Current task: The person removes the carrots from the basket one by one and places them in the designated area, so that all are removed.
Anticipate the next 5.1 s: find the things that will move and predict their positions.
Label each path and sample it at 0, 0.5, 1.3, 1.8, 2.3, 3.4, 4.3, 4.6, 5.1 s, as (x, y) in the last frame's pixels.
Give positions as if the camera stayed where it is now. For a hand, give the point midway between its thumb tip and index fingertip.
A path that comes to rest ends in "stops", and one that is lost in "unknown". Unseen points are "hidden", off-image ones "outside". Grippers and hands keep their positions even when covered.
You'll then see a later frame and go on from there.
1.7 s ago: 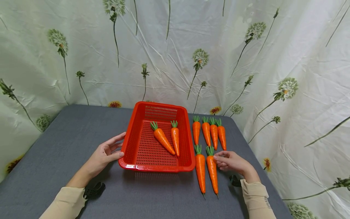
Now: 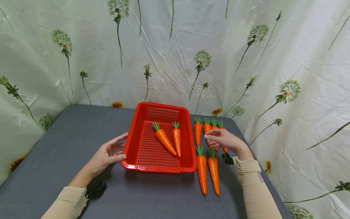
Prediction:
right hand: (205, 138) (192, 131) (179, 125) (170, 124) (164, 124) (158, 128) (155, 135) (156, 135) (158, 126)

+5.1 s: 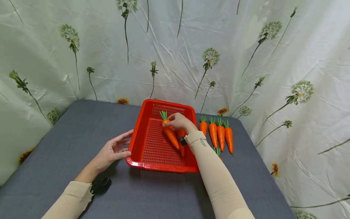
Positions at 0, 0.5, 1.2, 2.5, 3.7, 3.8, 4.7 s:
orange toy carrot with green top: (170, 131) (173, 124) (186, 121) (205, 130) (223, 145) (225, 146) (230, 161)
right hand: (163, 124) (166, 115) (180, 110) (202, 120) (222, 134) (225, 135) (228, 150)

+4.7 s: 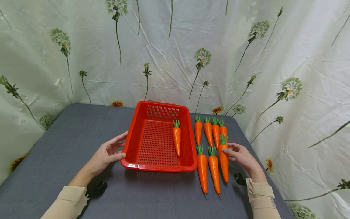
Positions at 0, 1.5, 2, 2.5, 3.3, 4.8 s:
orange toy carrot with green top: (224, 159) (224, 169) stops
right hand: (223, 148) (221, 159) (221, 160) (220, 161) (221, 160) (222, 149)

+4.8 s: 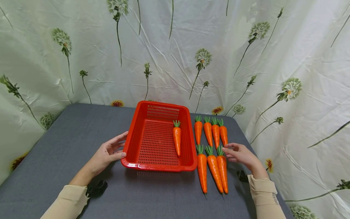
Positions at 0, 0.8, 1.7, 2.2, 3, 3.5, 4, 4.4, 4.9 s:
orange toy carrot with green top: (177, 137) (177, 137) (177, 137) (177, 137) (177, 137) (177, 137) (174, 139) (172, 138) (169, 137)
right hand: (222, 149) (217, 138) (197, 123) (187, 123) (172, 124) (171, 125) (169, 127) (167, 127) (166, 129)

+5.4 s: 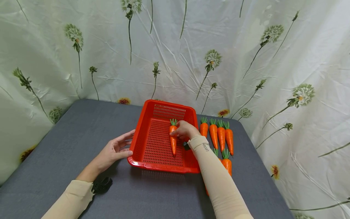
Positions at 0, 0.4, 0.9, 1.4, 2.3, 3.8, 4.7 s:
orange toy carrot with green top: (173, 137) (171, 137) (169, 137) (169, 136) (176, 132) (193, 136) (204, 137)
right hand: (171, 131) (169, 134) (166, 134) (166, 133) (174, 126) (191, 129) (203, 130)

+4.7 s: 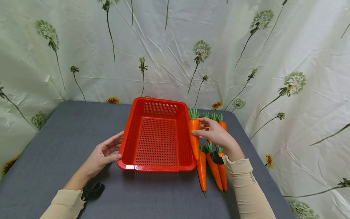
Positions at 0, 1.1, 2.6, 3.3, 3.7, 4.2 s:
orange toy carrot with green top: (195, 134) (216, 144) (228, 159) (232, 166) (232, 167) (231, 169)
right hand: (193, 127) (216, 137) (228, 152) (232, 158) (231, 161) (230, 162)

